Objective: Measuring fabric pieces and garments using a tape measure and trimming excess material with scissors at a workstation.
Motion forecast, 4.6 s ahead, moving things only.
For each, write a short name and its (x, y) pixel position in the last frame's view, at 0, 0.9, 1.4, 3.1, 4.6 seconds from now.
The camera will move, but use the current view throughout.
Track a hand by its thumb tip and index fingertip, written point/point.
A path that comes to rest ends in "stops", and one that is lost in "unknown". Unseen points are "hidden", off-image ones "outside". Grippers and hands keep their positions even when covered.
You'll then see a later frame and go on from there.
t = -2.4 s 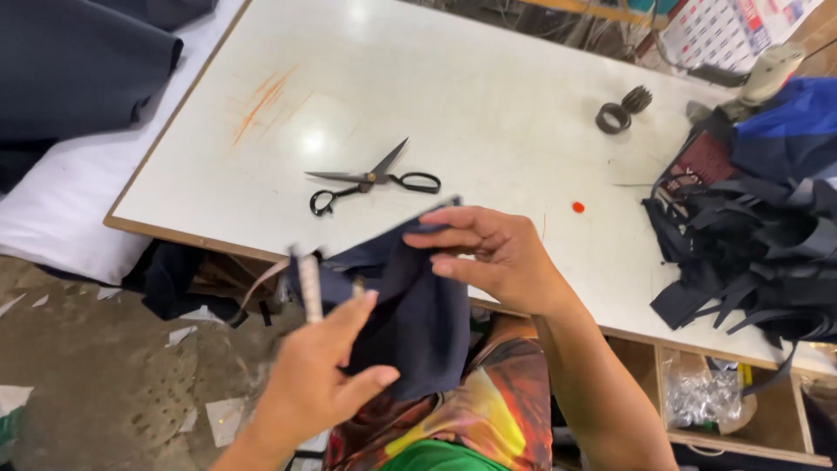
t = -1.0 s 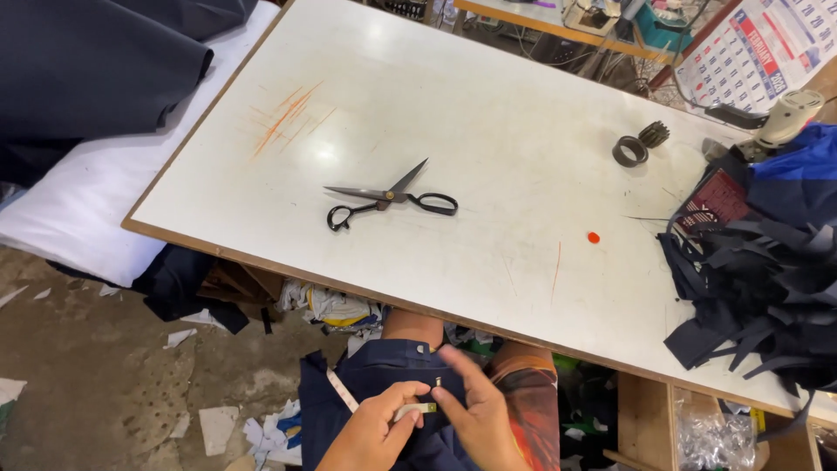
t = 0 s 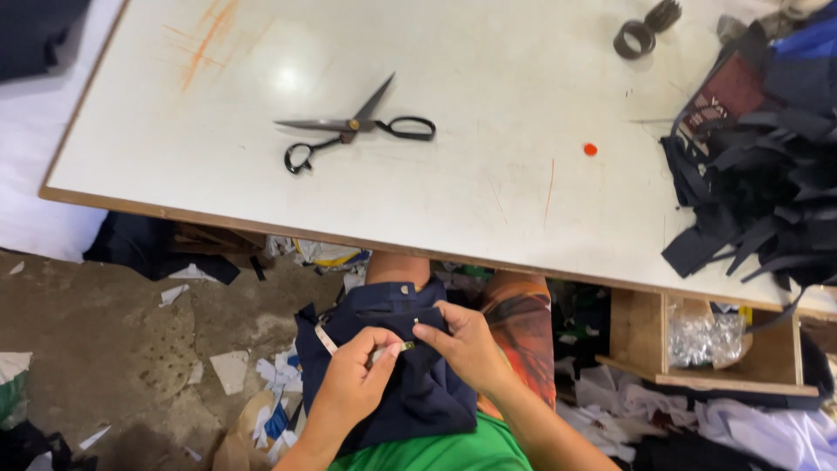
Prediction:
navy blue trousers: (392, 366) (401, 375) (388, 363) (388, 363) (408, 376)
white tape measure: (330, 343) (407, 333) (253, 258) (338, 354) (419, 316)
left hand: (394, 344)/(402, 349) (391, 319)/(407, 323) (247, 287)/(255, 285) (208, 360)/(212, 334) (423, 315)/(421, 319)
right hand: (413, 326)/(428, 335) (425, 322)/(427, 324) (429, 307)/(446, 258) (530, 320)/(519, 317) (438, 314)/(438, 288)

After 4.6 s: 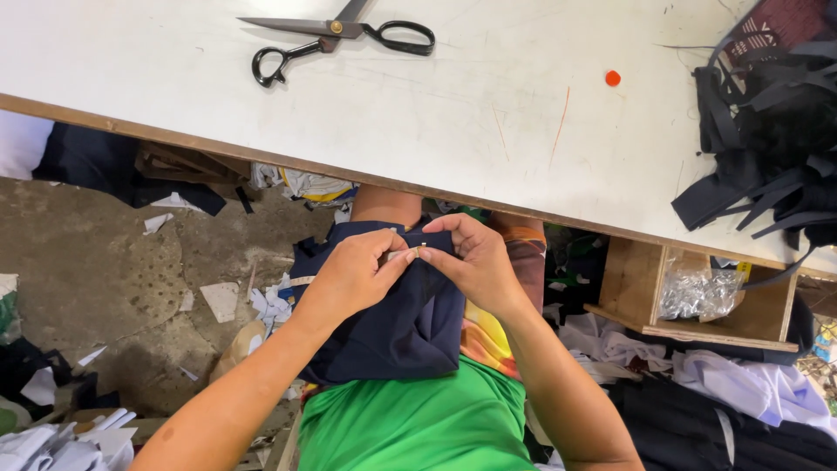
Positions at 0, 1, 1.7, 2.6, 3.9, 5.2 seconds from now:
navy blue trousers: (390, 317) (501, 323) (478, 311) (508, 291) (527, 312) (524, 318)
white tape measure: (403, 255) (558, 311) (510, 312) (523, 372) (550, 340) (556, 385)
left hand: (407, 254)/(406, 259) (409, 325)/(408, 335) (380, 323)/(381, 337) (505, 376)/(474, 377) (462, 323)/(456, 324) (508, 335)/(521, 312)
right hand: (423, 254)/(426, 225) (759, 307)/(779, 278) (674, 301)/(681, 283) (550, 374)/(537, 326) (642, 363)/(645, 373) (649, 457)/(654, 457)

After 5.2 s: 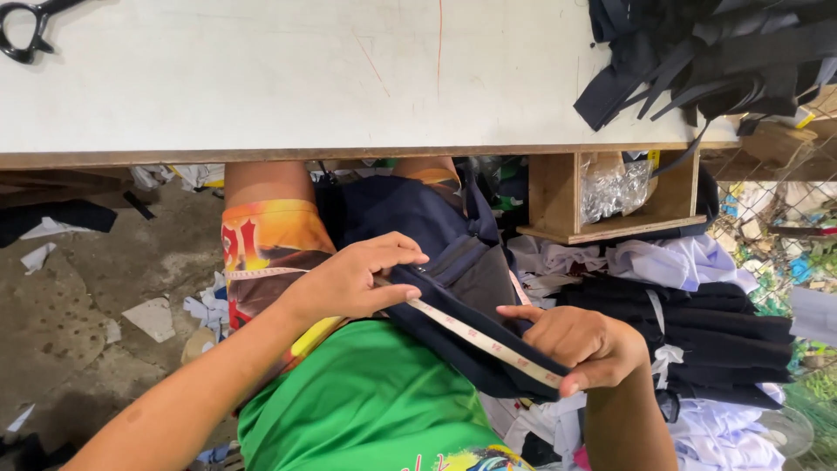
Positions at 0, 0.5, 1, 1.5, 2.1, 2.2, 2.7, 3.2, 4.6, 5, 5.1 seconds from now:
navy blue trousers: (438, 268) (436, 270) (432, 263) (428, 262) (428, 260) (434, 260) (395, 210) (401, 212) (424, 222) stops
white tape measure: (471, 336) (493, 326) (478, 309) (465, 309) (459, 298) (456, 283) (293, 288) (315, 271) hidden outside outside
left hand: (417, 294)/(428, 264) (421, 278)/(437, 263) (410, 314)/(408, 328) (395, 294)/(412, 312) (388, 297)/(398, 302) (364, 285)/(373, 287) (201, 264)/(192, 273) (216, 263)/(235, 230) unknown
right hand: (563, 392)/(573, 383) (582, 388)/(583, 379) (565, 298)/(567, 311) (560, 298)/(564, 308) (551, 291)/(560, 301) (538, 287)/(550, 298) (428, 271)/(426, 247) (425, 273)/(416, 256) unknown

